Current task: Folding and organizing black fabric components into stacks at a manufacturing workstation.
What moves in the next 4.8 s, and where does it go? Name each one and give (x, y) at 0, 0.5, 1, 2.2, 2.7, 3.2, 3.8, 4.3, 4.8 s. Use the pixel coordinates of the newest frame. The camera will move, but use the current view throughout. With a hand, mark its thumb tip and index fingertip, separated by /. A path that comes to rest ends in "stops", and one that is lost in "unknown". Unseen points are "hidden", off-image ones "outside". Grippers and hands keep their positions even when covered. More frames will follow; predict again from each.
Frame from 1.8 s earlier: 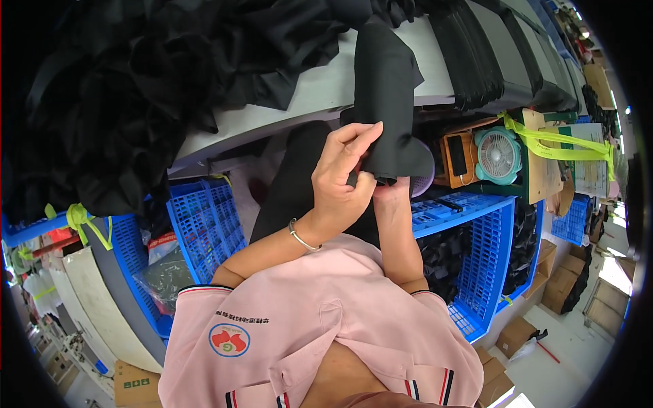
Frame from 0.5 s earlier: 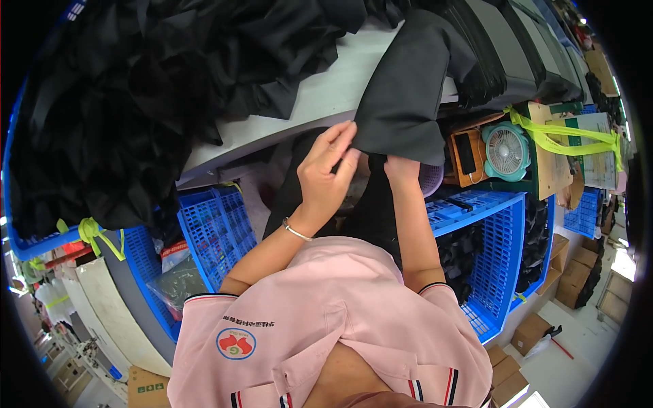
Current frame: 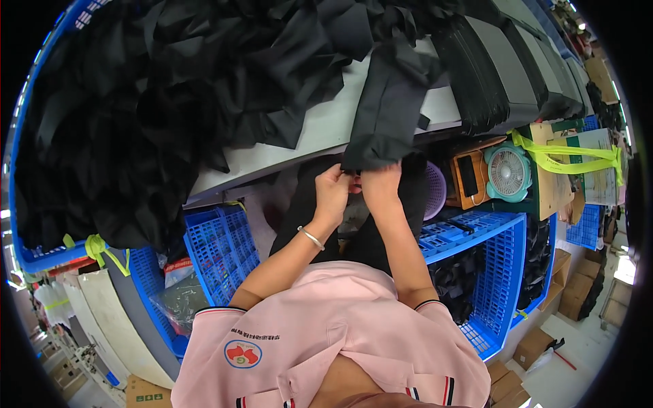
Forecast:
black fabric sleeve: (390, 107) (385, 108) (388, 116) (415, 227) (491, 264) hidden hidden hidden hidden
black fabric sleeve: hidden hidden hidden hidden hidden (399, 26) (385, 113) (398, 185) (400, 208)
left hand: (351, 173)/(358, 170) (358, 180)/(357, 171) (332, 196)/(336, 189) (382, 208)/(388, 195) (366, 214)/(370, 207) (344, 202)/(350, 193) (384, 138)/(383, 117) (414, 252)/(430, 243) (373, 182)/(369, 163)
right hand: (366, 157)/(370, 145) (353, 155)/(361, 140) (358, 164)/(364, 146) (439, 236)/(438, 228) (513, 269)/(519, 272) (412, 49)/(412, 40) (409, 166)/(409, 148) (390, 211)/(388, 202) (371, 211)/(368, 202)

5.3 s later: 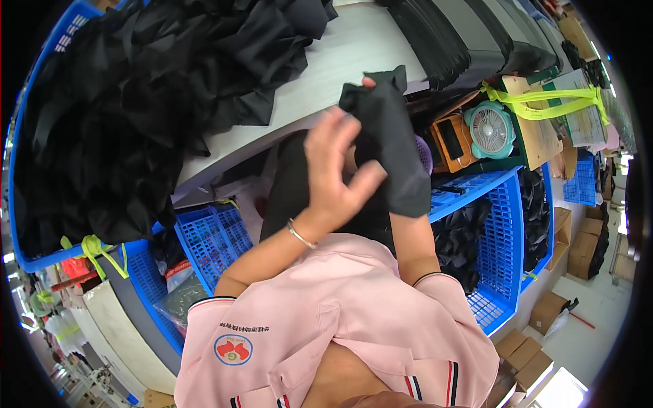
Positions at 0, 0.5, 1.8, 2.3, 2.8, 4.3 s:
black fabric sleeve: (390, 141) (349, 134) (373, 202) (294, 184) (294, 193) (352, 56)
left hand: (375, 168)/(357, 123) (328, 108)/(340, 110) (342, 191)/(362, 186) (323, 118)/(319, 95) (320, 144)/(318, 125) (329, 115)/(334, 110)
right hand: (352, 123)/(348, 116) (338, 122)/(336, 108) (310, 155)/(318, 167) (328, 181)/(326, 181) (333, 172)/(334, 165) (409, 51)/(411, 46)

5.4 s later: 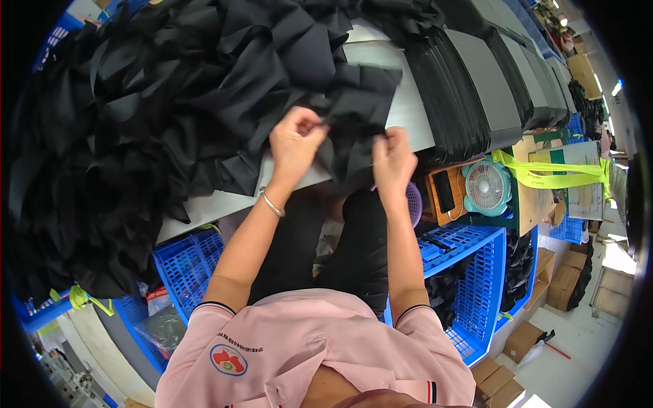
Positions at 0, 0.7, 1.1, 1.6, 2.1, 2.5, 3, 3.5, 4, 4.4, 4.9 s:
black fabric sleeve: (357, 122) (365, 122) (369, 132) (369, 132) (369, 132) (361, 116) (380, 135) (375, 164) (341, 180) (360, 194) (368, 209)
flat dark gray insert panel: hidden (487, 84) (486, 74) (358, 182) (341, 227) (365, 217) (367, 206) (360, 218) (342, 245) hidden hidden
left hand: (330, 129)/(323, 124) (319, 148)/(306, 125) (328, 184)/(319, 160) (343, 225)/(371, 191) (356, 235)/(361, 218) (331, 160)/(335, 144) (331, 174)/(354, 157) (322, 207)/(342, 189) (323, 218)/(344, 202) (349, 246)/(374, 240) (339, 255)/(329, 214)
right hand: (374, 141)/(378, 134) (409, 138)/(420, 120) (484, 97)/(488, 92) (366, 252)/(367, 243) (366, 264)/(374, 250) (378, 234)/(378, 213) (384, 231)/(383, 203) (365, 246)/(376, 220) (347, 251)/(351, 227) (363, 216)/(364, 208) (383, 210)/(378, 191)

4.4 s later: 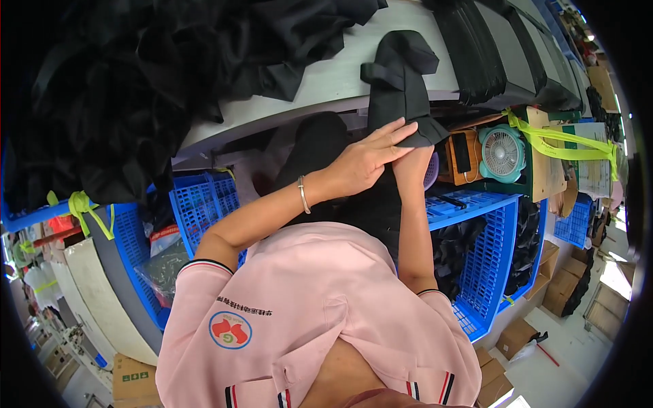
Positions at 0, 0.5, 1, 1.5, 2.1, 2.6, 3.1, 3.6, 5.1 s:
black fabric sleeve: (402, 90) (410, 98) (415, 105) (408, 96) (412, 75) (406, 66) (400, 68) (398, 83) (449, 248)
left hand: (382, 156)/(408, 149) (372, 162)/(371, 110) (379, 159)/(398, 124) (380, 156)/(400, 122) (365, 136)/(369, 99) (359, 130)/(352, 101) (359, 130)/(365, 132) (357, 155)/(362, 157) (369, 166)/(373, 162)
right hand: (395, 134)/(396, 127) (417, 125)/(410, 113) (417, 132)/(406, 119) (409, 117)/(401, 107) (407, 104)/(410, 92) (377, 118)/(383, 101) (368, 117)/(377, 98) (359, 128)/(361, 124) (442, 272)/(445, 274)

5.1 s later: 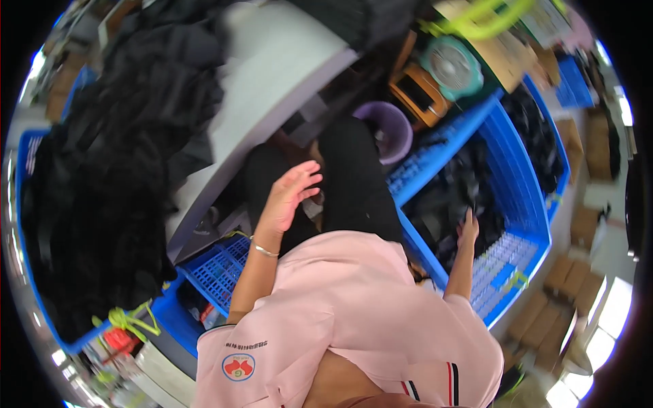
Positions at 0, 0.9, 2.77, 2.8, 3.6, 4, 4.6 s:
black fabric sleeve: hidden (196, 102) (310, 110) (305, 112) (278, 190) (301, 241) (269, 201)
left hand: (308, 171)/(317, 163) (205, 115)/(198, 108) (305, 160)/(310, 159) (288, 153)/(297, 153) (239, 171)/(245, 166) (258, 211)/(279, 207) (260, 208)/(258, 182)
right hand: (470, 218)/(475, 218) (225, 109)/(218, 100) (313, 96)/(301, 89) (310, 102)/(298, 95) (263, 162)/(264, 133) (272, 182)/(273, 187) (262, 141)/(267, 156)

